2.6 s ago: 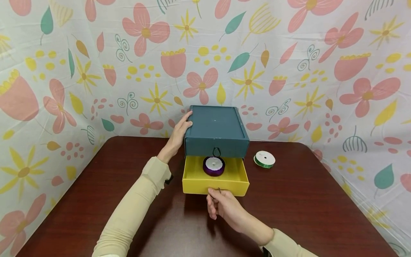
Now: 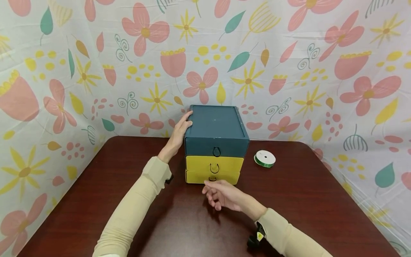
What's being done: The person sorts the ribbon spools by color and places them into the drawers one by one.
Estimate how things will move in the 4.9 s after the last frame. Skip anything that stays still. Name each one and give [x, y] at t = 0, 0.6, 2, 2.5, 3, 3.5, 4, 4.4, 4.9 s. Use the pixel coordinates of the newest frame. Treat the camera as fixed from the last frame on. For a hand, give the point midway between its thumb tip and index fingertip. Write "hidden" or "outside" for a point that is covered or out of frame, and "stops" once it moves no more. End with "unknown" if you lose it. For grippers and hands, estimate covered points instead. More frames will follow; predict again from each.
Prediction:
yellow drawer with black loop handle: [213, 178] [213, 177] [213, 184] [213, 189] [213, 192] stops
right hand: [211, 187] [213, 181] [216, 195] [216, 205] [216, 213] [216, 220] [220, 225] [254, 166] [266, 153]

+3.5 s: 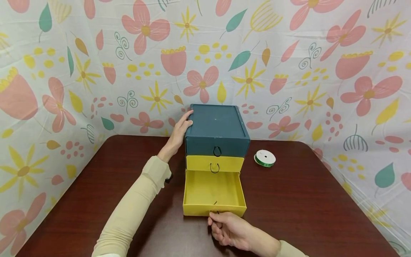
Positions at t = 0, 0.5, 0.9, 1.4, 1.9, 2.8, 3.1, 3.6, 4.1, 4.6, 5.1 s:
green ribbon spool: [265, 158] [265, 158] [265, 158] [264, 158] [263, 158] [260, 165] [257, 167] [254, 173] [250, 180] [234, 186] [220, 188]
right hand: [216, 220] [220, 225] [255, 166] [266, 152] [263, 156] [264, 163] [260, 166] [257, 172] [253, 181] [235, 188] [222, 189]

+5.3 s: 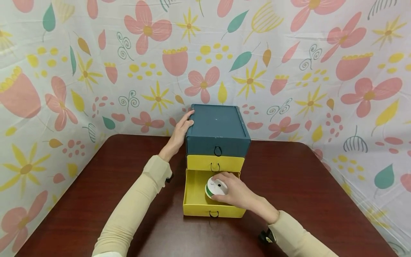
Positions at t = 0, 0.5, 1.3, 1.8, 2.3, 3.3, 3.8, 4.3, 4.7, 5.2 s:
yellow drawer with black loop handle: [215, 195] [215, 195] [215, 195] [215, 195] [214, 196] [215, 193] [215, 190] [214, 186] [214, 184] [214, 180]
green ribbon spool: [217, 188] [213, 187] [215, 187] [215, 187] [214, 188] [215, 182] [214, 178] [214, 176] stops
right hand: [219, 189] [214, 188] [220, 226] [214, 219] [212, 218] [216, 209] [215, 203] [215, 197] [214, 194] [214, 188]

